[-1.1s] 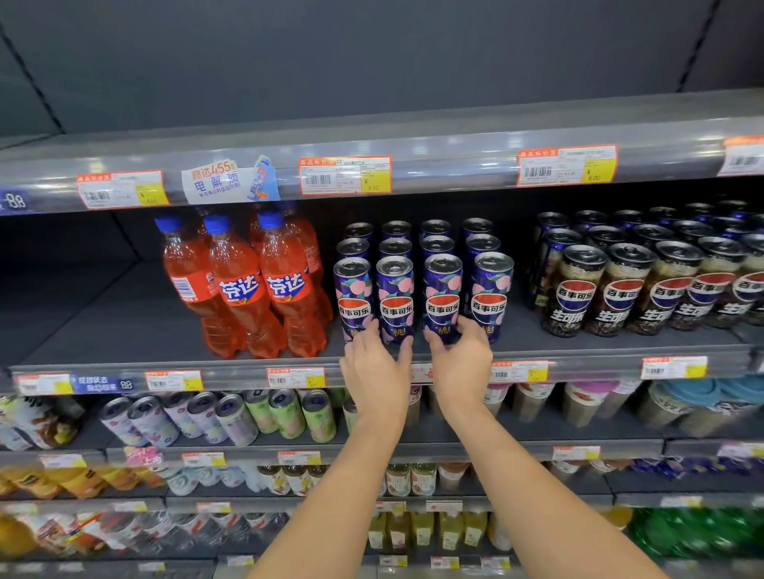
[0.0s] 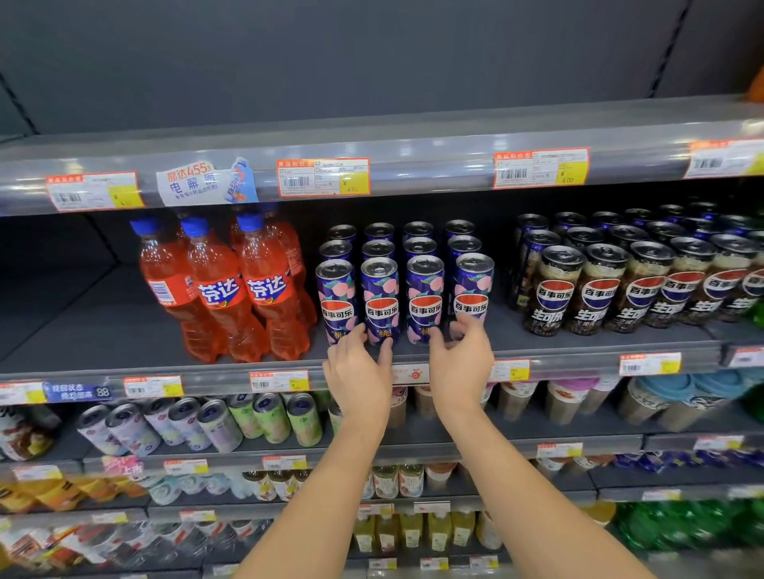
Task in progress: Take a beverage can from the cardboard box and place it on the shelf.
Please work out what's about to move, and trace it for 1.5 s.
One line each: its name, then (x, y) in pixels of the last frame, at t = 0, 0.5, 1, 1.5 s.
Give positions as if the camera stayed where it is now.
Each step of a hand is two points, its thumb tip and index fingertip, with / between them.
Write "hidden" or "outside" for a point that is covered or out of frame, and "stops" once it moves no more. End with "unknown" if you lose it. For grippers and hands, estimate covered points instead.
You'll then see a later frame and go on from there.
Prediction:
left hand: (388, 343)/(364, 331) (362, 333)/(326, 328) (356, 334)/(325, 327) (356, 335)/(323, 327)
right hand: (435, 327)/(458, 315) (451, 326)/(481, 310) stops

